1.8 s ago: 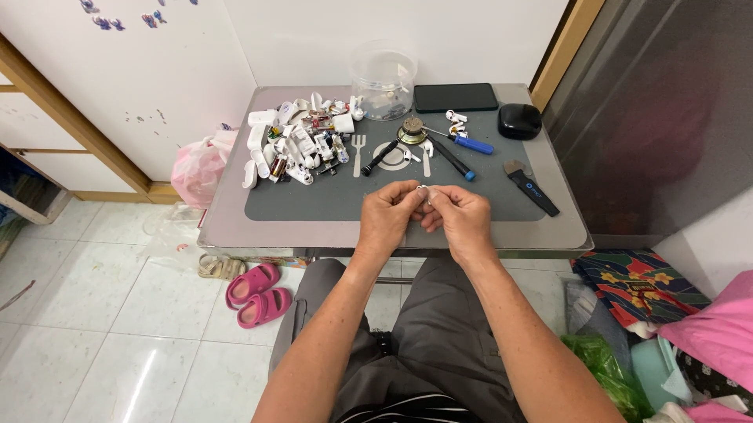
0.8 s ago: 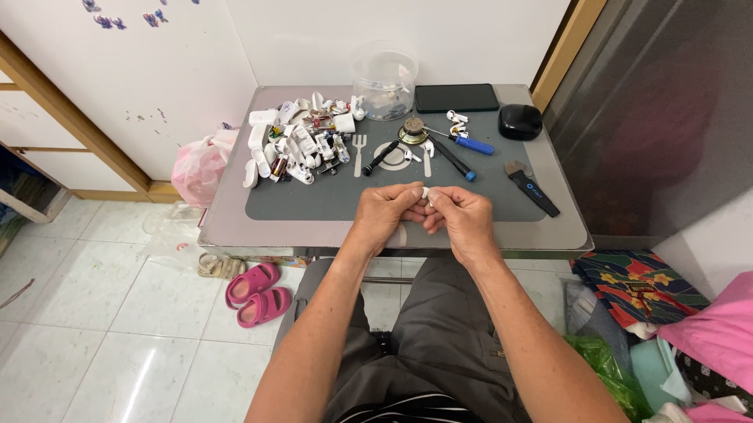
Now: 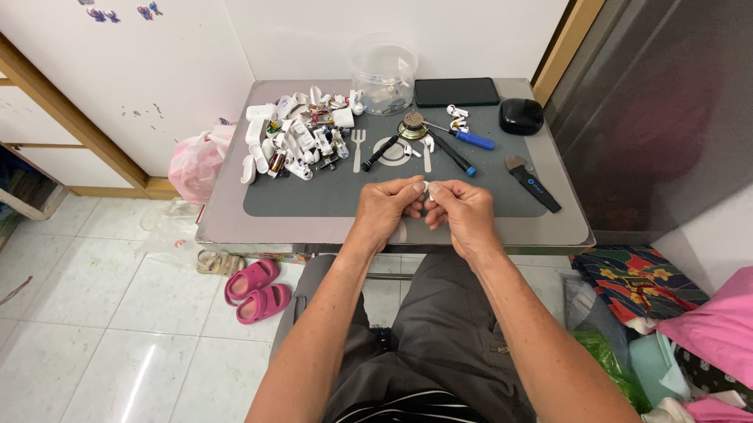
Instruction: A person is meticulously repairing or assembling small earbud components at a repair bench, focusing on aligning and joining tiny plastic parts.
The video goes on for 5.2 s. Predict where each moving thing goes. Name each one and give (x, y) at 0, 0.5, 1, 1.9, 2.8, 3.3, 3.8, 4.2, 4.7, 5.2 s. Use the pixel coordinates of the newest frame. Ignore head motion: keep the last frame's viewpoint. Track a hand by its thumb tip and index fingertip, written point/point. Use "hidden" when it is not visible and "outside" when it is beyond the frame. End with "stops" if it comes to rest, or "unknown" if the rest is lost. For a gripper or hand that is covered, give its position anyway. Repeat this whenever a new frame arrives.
white earbud: (426, 188) (426, 188) (429, 187) (426, 184) (427, 187) (417, 190) (420, 190) (424, 191) (421, 196) (402, 141)
left hand: (421, 186)/(422, 177) (423, 182)/(425, 181) (424, 186)/(423, 179) (410, 179)/(424, 181) (424, 192)/(421, 179) (417, 192)/(415, 182) (415, 193)/(418, 181) (418, 190)/(422, 182) (419, 195)/(424, 195) (414, 172)/(398, 146)
right hand: (431, 186)/(427, 189) (432, 188)/(427, 188) (434, 187)/(428, 190) (433, 186)/(427, 185) (431, 196)/(430, 184) (439, 193)/(436, 181) (424, 198)/(421, 190) (429, 199)/(423, 193) (426, 205)/(420, 203) (453, 186)/(449, 181)

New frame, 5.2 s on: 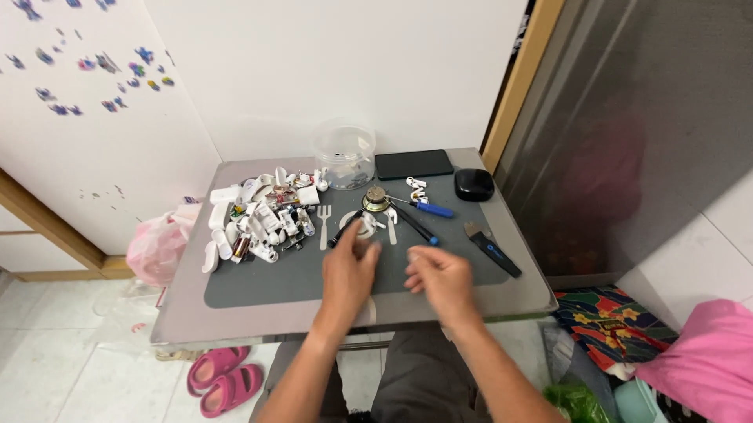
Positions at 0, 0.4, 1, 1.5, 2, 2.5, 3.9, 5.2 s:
white earbud with open shell: (416, 194) (416, 194) (414, 192) (413, 192) (420, 175) (374, 243) (366, 256) (370, 256)
left hand: (378, 247)/(360, 223) (381, 258)/(385, 251) (374, 258)/(382, 258) (374, 258)/(381, 262) (374, 257)/(382, 261) (373, 251)/(368, 234) (358, 255)/(358, 244) (364, 258)/(363, 244)
right hand: (415, 258)/(411, 251) (435, 180)/(428, 180) (426, 191)/(430, 200) (423, 194)/(423, 187) (431, 180)/(431, 190) (384, 257)/(381, 251) (371, 264)/(368, 256) (373, 261)/(369, 262)

